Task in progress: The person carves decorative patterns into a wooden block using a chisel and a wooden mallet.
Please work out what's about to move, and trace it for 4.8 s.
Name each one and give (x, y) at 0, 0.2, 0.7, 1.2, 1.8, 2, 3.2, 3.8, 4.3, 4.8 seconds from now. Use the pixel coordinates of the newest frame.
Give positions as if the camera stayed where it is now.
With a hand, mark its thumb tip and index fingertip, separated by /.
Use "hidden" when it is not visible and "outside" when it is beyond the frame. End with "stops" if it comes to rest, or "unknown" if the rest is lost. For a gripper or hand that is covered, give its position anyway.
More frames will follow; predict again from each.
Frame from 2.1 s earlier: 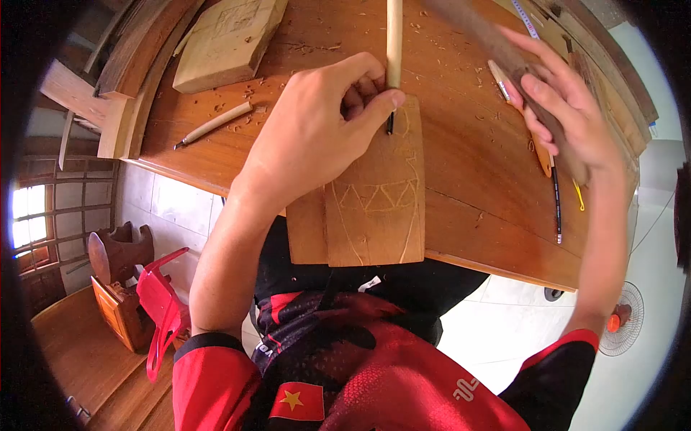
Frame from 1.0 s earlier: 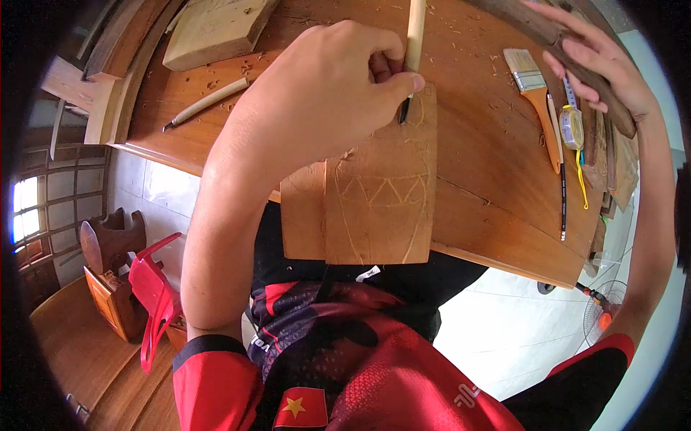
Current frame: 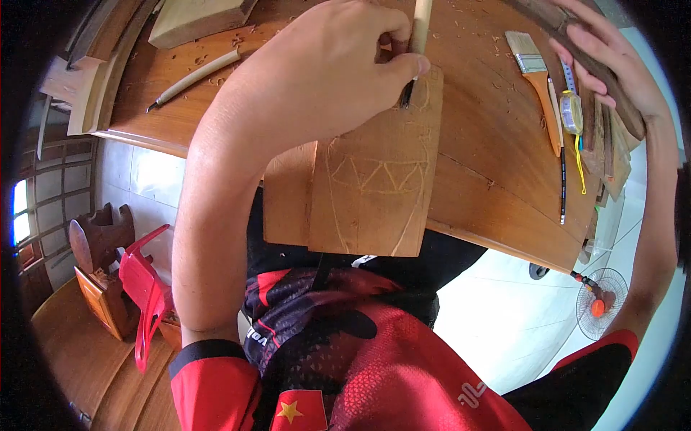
carved wooden block with vase pattern: (356, 167) (356, 167) (356, 167) (356, 167) (356, 167) (356, 167) (356, 167) (356, 167) (356, 167) (343, 127)
long dark wooden mallet stick: (583, 52) (581, 52) (597, 70) (588, 61) (583, 67) (558, 61) (486, 62) (493, 67) stops
narrow chisel with pale wooden handle: (418, 38) (418, 40) (418, 44) (422, 46) (421, 56) (420, 64) (183, 141) (210, 153) (209, 163) (202, 51)
left hand: (436, 60)/(403, 46) (431, 61)/(400, 49) (413, 71)/(387, 50) (413, 77)/(385, 58) (410, 81)/(377, 71) (407, 89)/(372, 77) (191, 165)/(206, 153) (216, 185)/(211, 164) (218, 189)/(219, 172) (188, 97)/(182, 83)
right hand: (559, 30)/outside (563, 20)/outside (581, 35)/(562, 13) (580, 44)/(553, 7) (586, 47)/(558, 15) (580, 68)/(546, 32) (497, 105)/(521, 45) (388, 266)/(346, 190) (392, 321)/(352, 254) (415, 205)/(445, 79)

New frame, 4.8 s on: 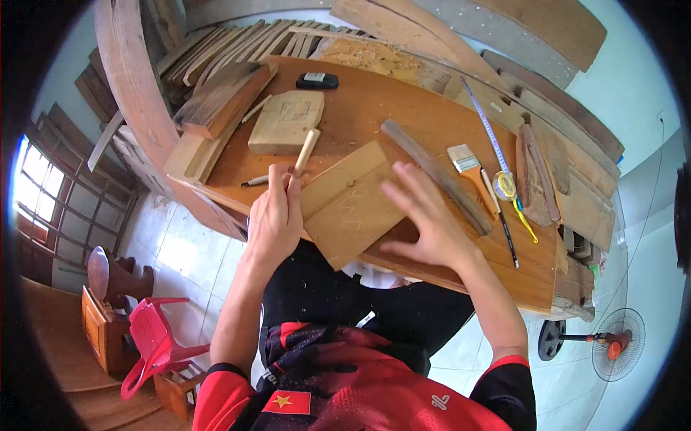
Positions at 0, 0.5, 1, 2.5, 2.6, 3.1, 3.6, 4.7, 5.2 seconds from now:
carved wooden block with vase pattern: (352, 204) (417, 140) (478, 82) (371, 198) stops
narrow chisel with pale wooden handle: (301, 164) (346, 152) (294, 135) (315, 189) (316, 191) (310, 191) (313, 190) (456, 174) (478, 169)
left hand: (294, 180)/(289, 174) (350, 125)/(356, 119) (305, 154)/(306, 142) (318, 197)/(322, 189) (320, 199)/(324, 191) (320, 197)/(322, 192) (318, 194)/(323, 192) (359, 238)/(377, 217) (345, 223)/(353, 206)
right hand: (387, 244)/(387, 181) (453, 169)/(473, 128) (499, 76)/(507, 46) (379, 252)/(362, 207) (397, 237)/(385, 188) (407, 247)/(401, 203) (410, 217)/(409, 202) (457, 178)/(451, 166) (470, 171)/(470, 160)

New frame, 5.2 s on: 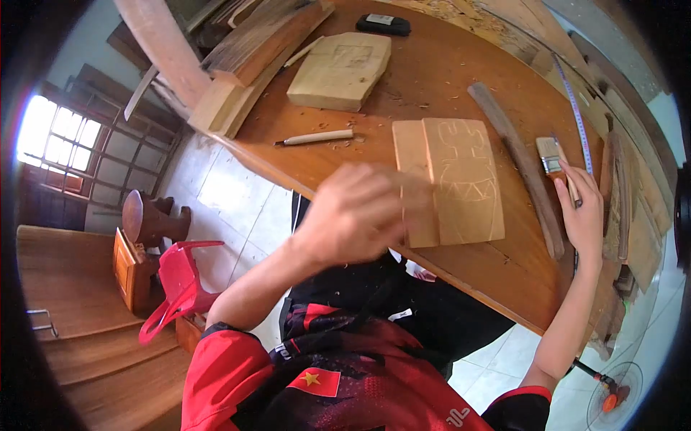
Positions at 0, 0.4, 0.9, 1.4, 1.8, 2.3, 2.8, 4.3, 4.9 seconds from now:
carved wooden block with vase pattern: (449, 181) (449, 181) (449, 181) (449, 181) (449, 181) (449, 181) (449, 181) (482, 140) (486, 144)
narrow chisel with pale wooden handle: (568, 175) (560, 174) (561, 171) (554, 158) stops
flat chisel with pale wooden handle: (315, 138) (315, 138) (322, 135) (330, 131) (332, 131) (302, 107) (298, 100) (511, 144) (507, 135)
left hand: (403, 220)/(417, 201) (275, 144)/(274, 127) (308, 139)/(310, 128) (315, 136)/(320, 124) (319, 138)/(321, 126) (296, 114)/(299, 92) (288, 110)/(295, 84) (492, 152)/(511, 141) (490, 146)/(504, 123)
right hand: (562, 179)/(564, 164) (558, 183)/(561, 172) (562, 178)/(566, 169) (616, 213)/(616, 209) (572, 197)/(575, 189) (562, 190)/(566, 170) (561, 189)/(567, 168) (497, 204)/(503, 162) (530, 191)/(543, 157)

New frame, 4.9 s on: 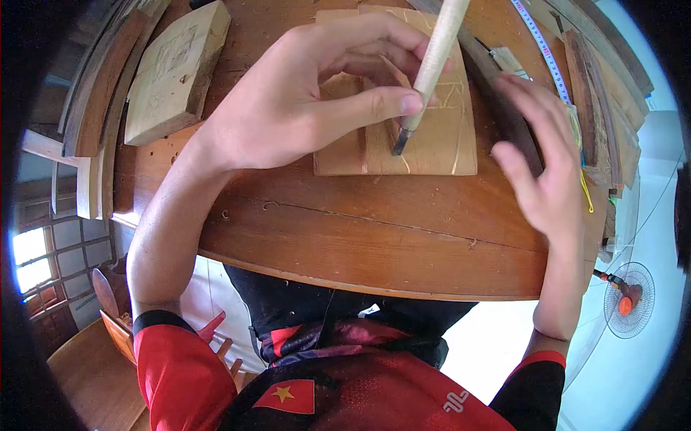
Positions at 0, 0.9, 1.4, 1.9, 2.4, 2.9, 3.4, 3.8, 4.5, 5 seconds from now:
carved wooden block with vase pattern: (395, 95) (395, 95) (398, 81) (449, 106) (423, 73) (415, 143) (421, 155) (422, 188) stops
long dark wooden mallet stick: (497, 92) (550, 84) (535, 65) (568, 76) (528, 77) (523, 67) (575, 71) (589, 85) (573, 99) (589, 204)
flat chisel with pale wooden handle: (432, 67) (403, 24) (404, 71) (407, 57) (377, 16) (367, 7) (475, 106) (457, 159) (453, 150) (451, 147)
left hand: (401, 99)/(420, 48) (380, 72)/(422, 30) (442, 153)/(352, 63) (353, 157)/(419, 51) (370, 65)/(358, 21) (379, 21)/(374, 44) (467, 146)/(465, 120) (449, 174)/(464, 148) (435, 175)/(449, 143) (433, 174)/(446, 141)
right hand: (490, 147)/(504, 90) (549, 127)/(551, 97) (522, 123)/(541, 107) (555, 119)/(565, 106) (524, 131)/(542, 114) (528, 130)/(539, 108) (523, 111)/(528, 96) (529, 159)/(531, 159) (539, 130)/(526, 111) (596, 278)/(572, 233)

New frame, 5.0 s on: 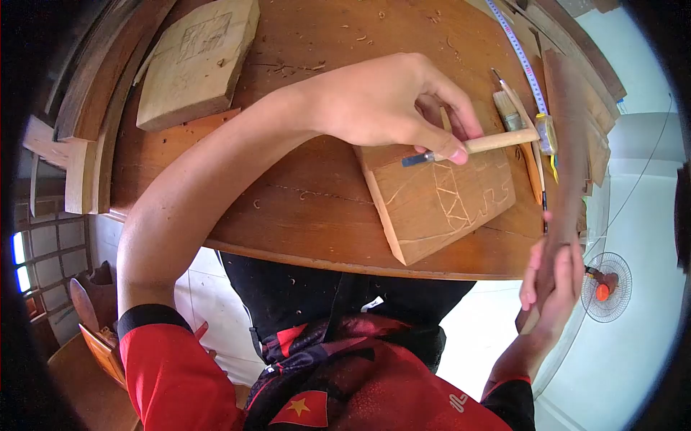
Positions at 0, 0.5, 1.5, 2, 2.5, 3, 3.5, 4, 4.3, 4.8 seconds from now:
long dark wooden mallet stick: (565, 189) (550, 218) (589, 210) (560, 202) (589, 220) (574, 217) (543, 207) (537, 202) (562, 193) (545, 197)
flat chisel with pale wooden handle: (472, 147) (467, 150) (476, 148) (476, 143) (471, 146) (462, 150) (456, 150) (449, 149) (439, 151) (446, 142)
left hand: (464, 164)/(464, 143) (465, 165)/(466, 150) (472, 167)/(479, 141) (468, 160)/(474, 133) (463, 159)/(467, 137) (459, 165)/(460, 143) (452, 165)/(453, 136) (445, 166)/(437, 132) (440, 163)/(430, 133) (467, 165)/(452, 137)
right hand: (576, 242)/(552, 213) (561, 257)/(537, 229) (585, 261)/(561, 226) (556, 263)/(534, 230) (584, 260)/(561, 224) (573, 246)/(551, 215) (552, 247)/(530, 221) (552, 236)/(528, 216) (567, 227)/(542, 204) (553, 241)/(532, 214)

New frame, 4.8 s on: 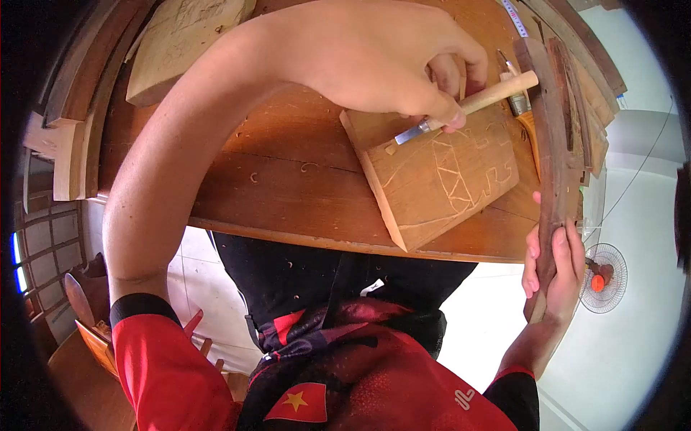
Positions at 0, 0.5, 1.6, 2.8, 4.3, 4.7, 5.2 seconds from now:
carved wooden block with vase pattern: (431, 163) (431, 163) (431, 163) (431, 163) (437, 169) (458, 121) (454, 111)
long dark wooden mallet stick: (554, 178) (547, 176) (577, 193) (531, 190) (539, 138) (540, 143) (578, 154)
flat chisel with pale wooden handle: (468, 107) (464, 114) (451, 120) (434, 137) (473, 119) (487, 37) (480, 60)
left hand: (493, 129)/(470, 104) (493, 135)/(468, 116) (469, 131)/(444, 122) (441, 158)/(436, 130) (466, 138)/(458, 117) (477, 60)/(472, 51) (464, 68)/(469, 61)
right hand: (563, 223)/(540, 195) (556, 226)/(533, 196) (577, 228)/(555, 195) (562, 232)/(538, 207) (486, 214)/(545, 150) (495, 182)/(559, 143) (574, 200)/(596, 161)

